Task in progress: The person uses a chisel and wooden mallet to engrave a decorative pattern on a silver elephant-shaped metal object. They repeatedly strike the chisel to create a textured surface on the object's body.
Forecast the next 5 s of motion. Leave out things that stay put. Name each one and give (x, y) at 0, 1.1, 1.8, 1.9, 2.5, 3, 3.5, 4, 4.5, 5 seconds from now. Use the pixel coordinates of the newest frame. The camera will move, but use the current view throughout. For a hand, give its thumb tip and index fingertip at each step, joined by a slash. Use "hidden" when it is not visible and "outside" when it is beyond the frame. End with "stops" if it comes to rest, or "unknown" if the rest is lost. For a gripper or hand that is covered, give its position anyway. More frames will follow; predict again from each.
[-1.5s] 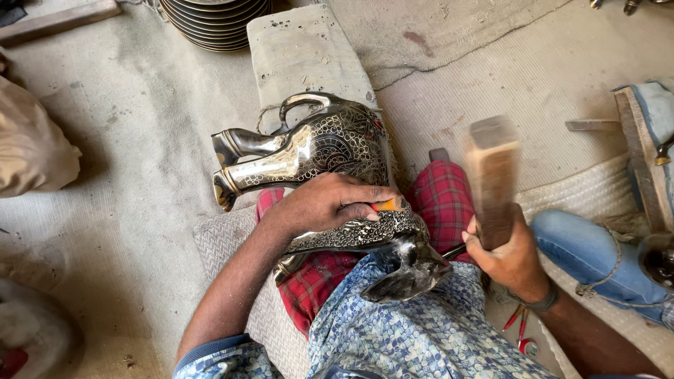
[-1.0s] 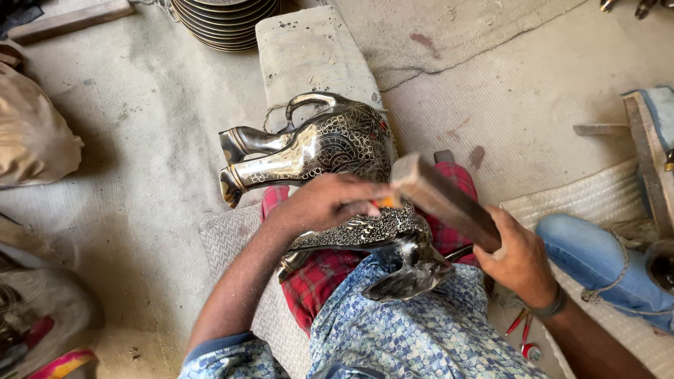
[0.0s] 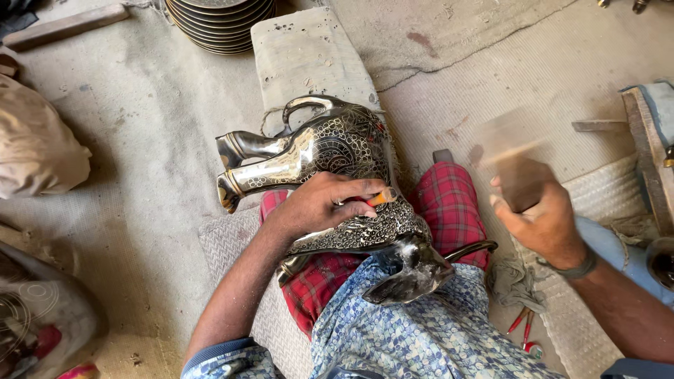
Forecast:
wooden mallet stick: (518, 168) (468, 178) (464, 179) (465, 182) (492, 168) (566, 106) (554, 110) (534, 117) (476, 181) (471, 168)
small orange-handled chisel: (379, 198) (369, 194) (371, 192) (370, 193) (371, 192) (370, 185) (370, 184) (370, 187) stops
left hand: (373, 214)/(388, 185) (368, 212)/(377, 179) (366, 208)/(377, 177) (366, 209)/(377, 178) (366, 208)/(376, 178) (367, 206)/(375, 173) (364, 203)/(375, 174) (365, 207)/(375, 176) stops
right hand: (498, 200)/(503, 171) (494, 197)/(486, 158) (491, 199)/(496, 155) (491, 195)/(494, 157) (506, 196)/(501, 155) (481, 178)/(484, 162) (492, 178)/(497, 156) (484, 184)/(486, 165) (486, 190)/(490, 147) (490, 191)/(491, 156)

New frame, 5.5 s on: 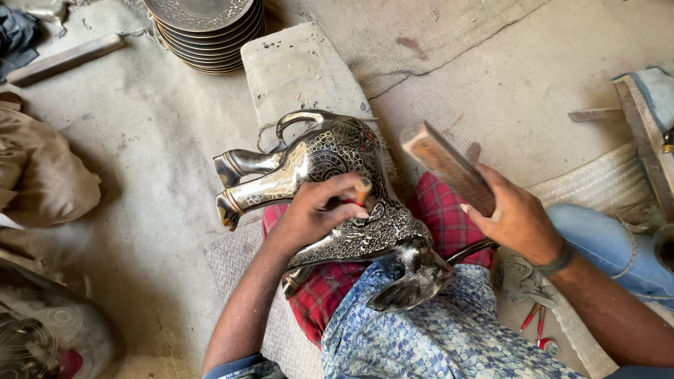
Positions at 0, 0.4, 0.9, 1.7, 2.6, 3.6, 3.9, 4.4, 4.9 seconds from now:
wooden mallet stick: (455, 172) (541, 128) (468, 185) (474, 180) (457, 168) (469, 167) (457, 195) (450, 171) (455, 169)
small orange-handled chisel: (361, 192) (374, 201) (367, 207) (375, 196) (373, 199) (374, 202) (369, 203) (331, 207) (332, 212)
left hand: (364, 216)/(368, 181) (370, 222)/(376, 189) (370, 221)/(377, 191) (370, 217)/(379, 182) (368, 215)/(380, 186) (368, 218)/(382, 188) (365, 218)/(379, 191) (353, 215)/(333, 196) (351, 214)/(338, 206)
right hand: (466, 208)/(471, 164) (473, 195)/(477, 155) (480, 193)/(483, 151) (478, 195)/(463, 156) (477, 193)/(476, 156) (479, 196)/(481, 160) (476, 209)/(471, 172) (451, 187)/(439, 146) (458, 168)/(434, 133)

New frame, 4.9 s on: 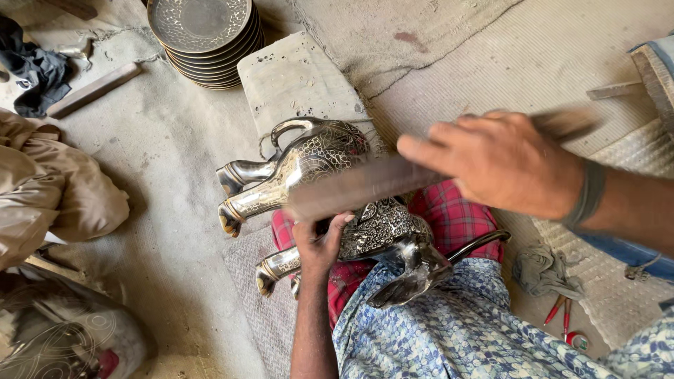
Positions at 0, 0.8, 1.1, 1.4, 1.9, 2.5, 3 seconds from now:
wooden mallet stick: (432, 166) (398, 157) (404, 173) (455, 172) (450, 167) (467, 157) (439, 144)
small orange-handled chisel: (326, 214) (327, 221) (327, 226) (323, 220) (315, 209) (353, 202) (347, 201)
left hand: (348, 215)/(335, 208) (349, 218)/(328, 206) (351, 221)/(326, 209) (347, 219)/(342, 217) (331, 212)/(315, 204) (358, 218)/(356, 190) (353, 217)/(348, 191)
right hand: (438, 165)/(403, 133) (440, 169)/(410, 128) (448, 169)/(414, 142) (451, 162)/(421, 146) (467, 179)/(444, 148) (474, 160)/(457, 137) (463, 178)/(450, 139)

